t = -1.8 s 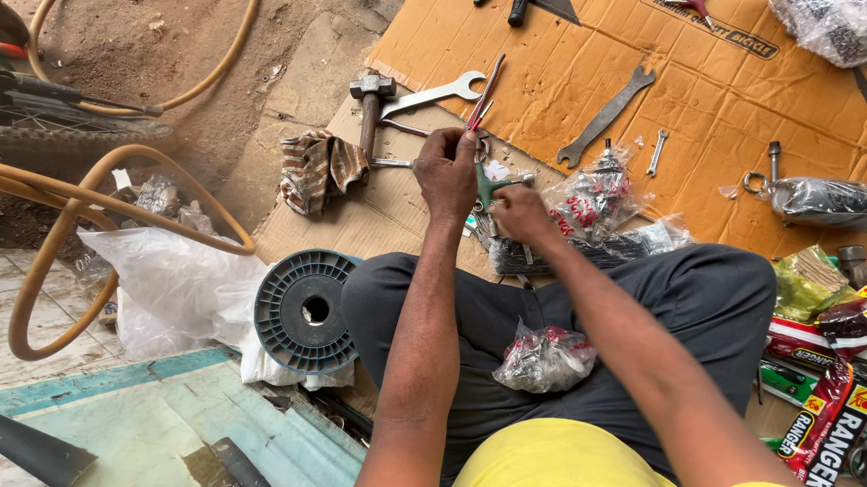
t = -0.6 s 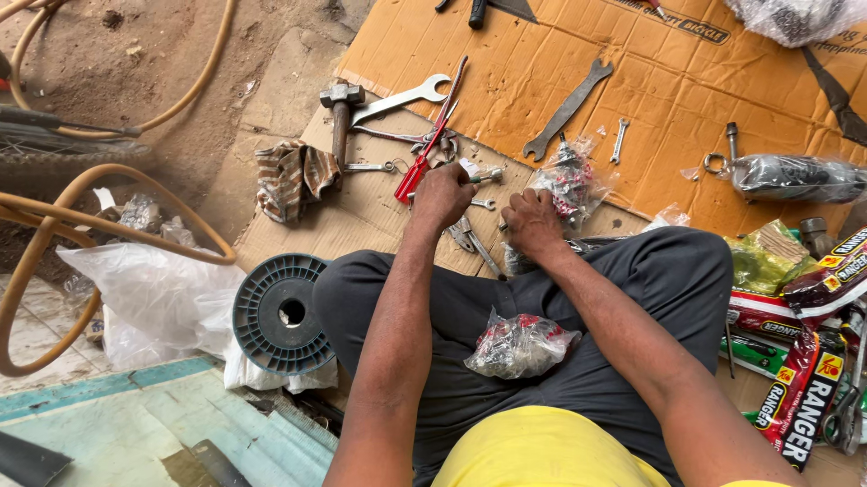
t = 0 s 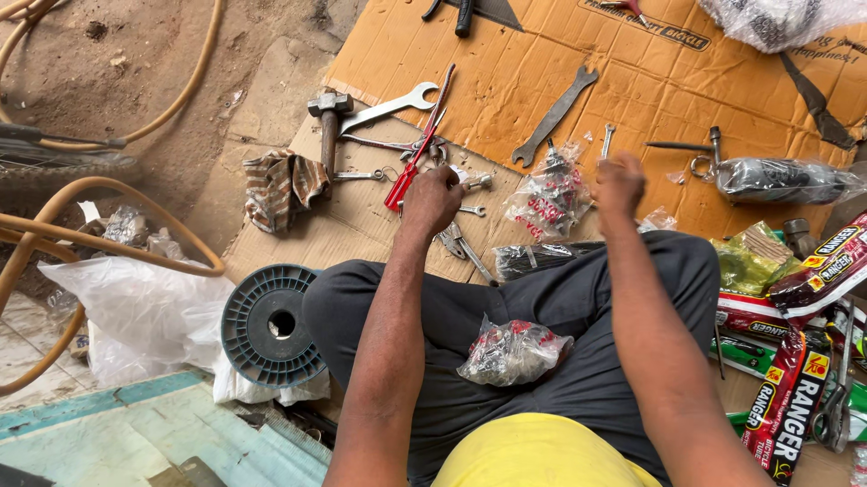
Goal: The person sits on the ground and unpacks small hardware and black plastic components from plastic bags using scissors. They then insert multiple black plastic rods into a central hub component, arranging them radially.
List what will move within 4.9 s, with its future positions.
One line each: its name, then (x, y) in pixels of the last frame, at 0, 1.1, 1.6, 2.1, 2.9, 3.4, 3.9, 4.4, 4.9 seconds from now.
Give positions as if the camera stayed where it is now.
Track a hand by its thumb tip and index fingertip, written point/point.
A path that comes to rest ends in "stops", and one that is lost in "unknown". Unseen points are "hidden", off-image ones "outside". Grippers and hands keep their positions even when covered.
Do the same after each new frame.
red-handled screwdriver: (413, 164) (413, 164) (413, 164) (413, 164) (413, 164) (412, 167) (469, 187) (708, 98) (706, 114)
green cross socket wrench: (461, 187) (465, 189) (463, 186) (458, 191) (775, 134) (800, 161) stops
wooden-handled hammer: (329, 129) (329, 129) (329, 129) (329, 129) (329, 129) (330, 126) (339, 118) (513, 87) (690, 165)
dark metal pliers: (457, 243) hidden hidden hidden (729, 115) (743, 129) stops
bent black metal rod: (680, 146) (664, 35) stops
long silver ring spanner: hidden hidden hidden hidden (673, 118) (698, 67) stops
left hand: (466, 184)/(457, 182) (483, 180)/(476, 180) (479, 171)/(472, 171) (475, 172)/(468, 174) (447, 159)/(441, 156) (345, 154)/(333, 152) (369, 149)/(366, 158) (533, 145)/(520, 148) (402, 176)/(381, 172)
right hand: (602, 157)/(615, 148) (435, 231)/(447, 201) (434, 242)/(453, 221) (457, 243)/(461, 242) (699, 127)/(717, 124) (441, 169)/(414, 147) (481, 178)/(483, 166) (693, 123)/(703, 103) (576, 168)/(572, 160)

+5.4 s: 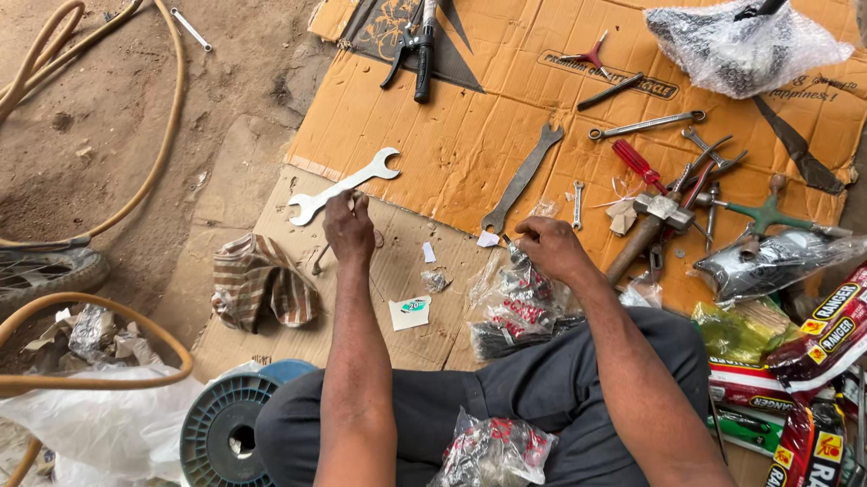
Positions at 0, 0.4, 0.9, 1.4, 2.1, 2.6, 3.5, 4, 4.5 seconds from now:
large silver open-ended wrench: (344, 187) (345, 190) (431, 181) (670, 163) (649, 123) stops
slim silver ring spanner: (336, 234) (357, 199) (445, 221) (534, 197) (684, 157) stops
clear plastic bag with red print: (520, 291) (524, 300) (513, 293) (513, 298) (479, 264) (492, 260) (519, 282) (530, 292) (507, 316)
left hand: (367, 203)/(352, 199) (359, 213)/(329, 195) (450, 206)/(440, 196) (497, 294)/(481, 274) (456, 265)/(441, 267) (463, 247)/(458, 243) (531, 289)/(509, 283) (540, 317)/(537, 319) (498, 287)/(488, 272)
right hand: (524, 239)/(522, 230) (518, 243)/(517, 232) (508, 257)/(510, 238) (519, 270)/(533, 258) (506, 289)/(506, 277) (490, 307)/(487, 298) (527, 274)/(522, 269) (553, 241)/(550, 242) (499, 286)/(493, 268)

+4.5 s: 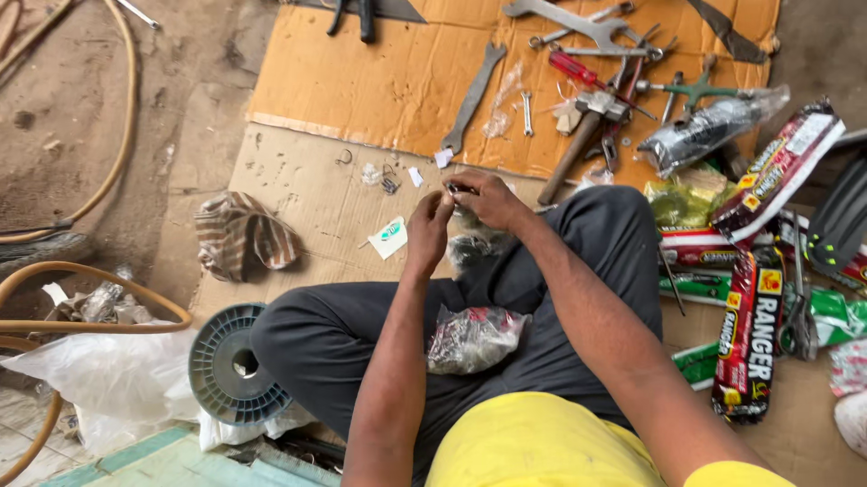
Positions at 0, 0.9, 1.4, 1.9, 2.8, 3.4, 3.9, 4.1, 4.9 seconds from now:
large metal scissors: (799, 303) (799, 303) (793, 290) (796, 268) (415, 190) (430, 185) (483, 154) (524, 99) (558, 129)
clear plastic bag with red print: (466, 225) (485, 212) (403, 181) (408, 204) (404, 165) (419, 172) (437, 184) (437, 184) (467, 173)
left hand: (451, 196)/(443, 188) (469, 190)/(458, 198) (408, 174)/(399, 186) (395, 175)/(390, 188) (413, 163)/(409, 175) (402, 169)/(404, 181) (384, 161)/(383, 181) (379, 165)/(377, 170) (466, 182)/(459, 189)
right hand: (454, 198)/(447, 183) (567, 175)/(575, 143) (772, 314)/(795, 317) (785, 324)/(775, 285) (464, 203)/(407, 214) (459, 218)/(433, 197) (513, 170)/(482, 182) (554, 132)/(518, 141) (567, 138)/(554, 153)

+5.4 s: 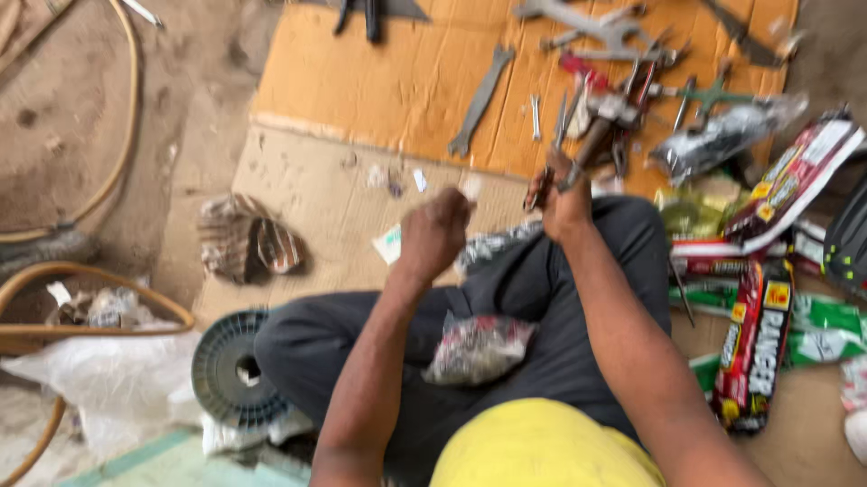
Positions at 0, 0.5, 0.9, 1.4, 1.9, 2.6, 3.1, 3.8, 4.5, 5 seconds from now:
large metal scissors: (558, 152) (517, 158) (502, 158) stops
clear plastic bag with red print: (467, 196) (440, 209) (401, 199) (382, 189) (418, 207) (419, 222) (449, 236) (452, 250) (454, 256) (464, 266)
black bicycle hub with axle: hidden hidden hidden (419, 211) (452, 215) (453, 214) (448, 206) (446, 208) (438, 220) (454, 220)
left hand: (465, 192)/(452, 193) (421, 164)/(423, 177) (377, 174)/(372, 176) (409, 223)/(410, 204) (450, 234)/(440, 206) (446, 207)/(445, 211) (453, 222)/(445, 211) (430, 215)/(425, 200) (415, 216)/(421, 223) (436, 208)/(442, 200)
right hand: (553, 147)/(548, 154) (502, 192)/(504, 178) (444, 240)/(438, 204) (434, 219)/(436, 205) (456, 200)/(463, 203) (463, 205)/(474, 186) (454, 208)/(456, 196) (449, 224)/(444, 206) (444, 240)/(438, 229) (452, 242)/(454, 221)

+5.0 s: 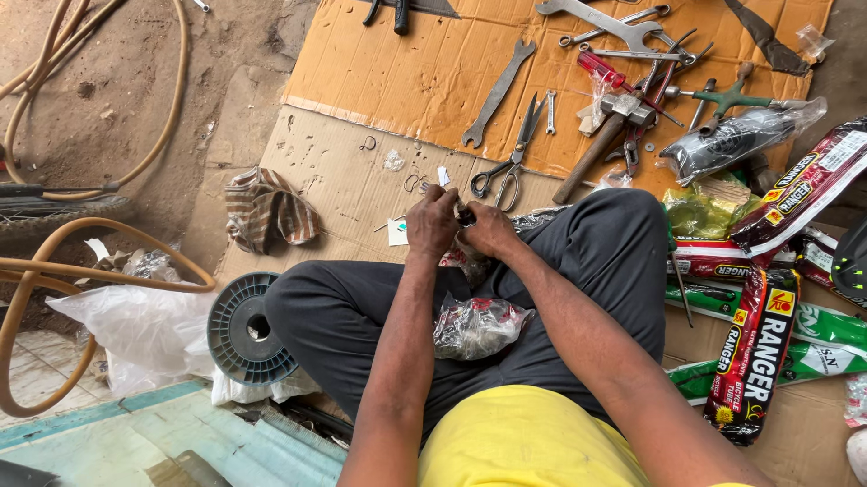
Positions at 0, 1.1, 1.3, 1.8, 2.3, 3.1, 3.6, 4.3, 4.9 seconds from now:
black bicycle hub with axle: (465, 216) (512, 182) (488, 186) (474, 211) (492, 192) (482, 222) (469, 221) (461, 222) (458, 210)
small clear plastic wrapper: hidden (504, 181) (482, 188) (479, 208) (504, 186) (489, 219) (483, 212) (465, 190) (396, 168)
left hand: (448, 204)/(455, 196) (447, 195)/(445, 197) (459, 201)/(457, 194) (464, 203)/(469, 210) (448, 195)/(446, 195) (477, 215)/(474, 214) (456, 210)/(451, 201) (450, 192)/(457, 201) (413, 172)/(402, 192)
right hand: (462, 238)/(465, 218) (521, 165)/(522, 165) (497, 179)/(498, 169) (486, 205)/(494, 188) (512, 169)/(519, 180) (494, 209)/(494, 197) (490, 200)/(493, 200) (468, 195)/(470, 194) (458, 224)/(475, 185)

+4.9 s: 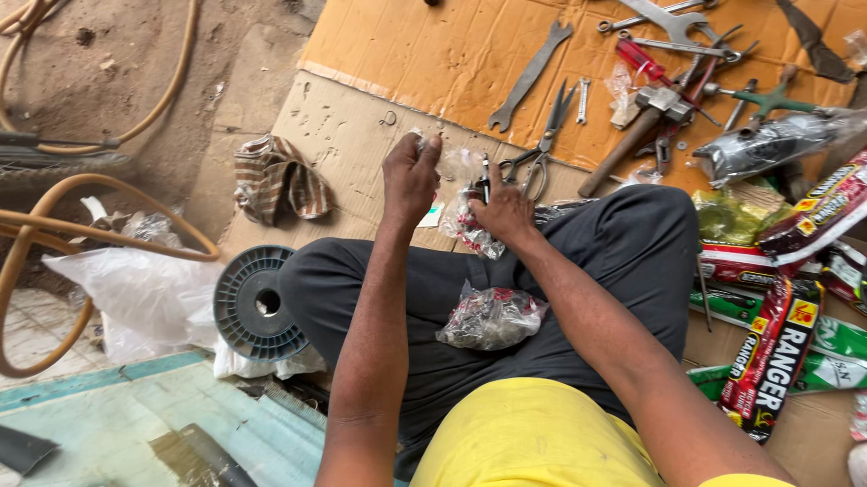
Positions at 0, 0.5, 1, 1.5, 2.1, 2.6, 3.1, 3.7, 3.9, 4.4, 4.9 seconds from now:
clear plastic bag with red print: (471, 221) (471, 221) (472, 210) (485, 199) (474, 213) (474, 213) (474, 213) (474, 213) (474, 213) (474, 213) (464, 201)
black bicycle hub with axle: (485, 189) (517, 165) (534, 190) stops
black bicycle hub with axle: hidden hidden hidden hidden (501, 167) (501, 181) (494, 183) (548, 168) (540, 170) stops
small clear plastic wrapper: hidden hidden hidden hidden (502, 167) (498, 181) (494, 178) (561, 155) (582, 144) (592, 137) (463, 184)
left hand: (438, 146)/(425, 166) (428, 180)/(429, 175) (455, 194)/(455, 191) (435, 158)/(436, 156) (450, 171)/(454, 167) (474, 164)/(470, 182) (471, 160)/(477, 182) (481, 164)/(481, 172) (486, 164)/(485, 169) (504, 166)/(496, 161) (438, 147)/(450, 174)
right hand: (476, 204)/(497, 164) (554, 157)/(561, 143) (502, 194)/(496, 183) (470, 199)/(455, 191) (515, 164)/(495, 143) (519, 153)/(496, 160) (506, 174)/(506, 174) (581, 130)/(577, 134) (619, 127)/(616, 129) (645, 95)/(633, 105) (471, 187)/(471, 171)

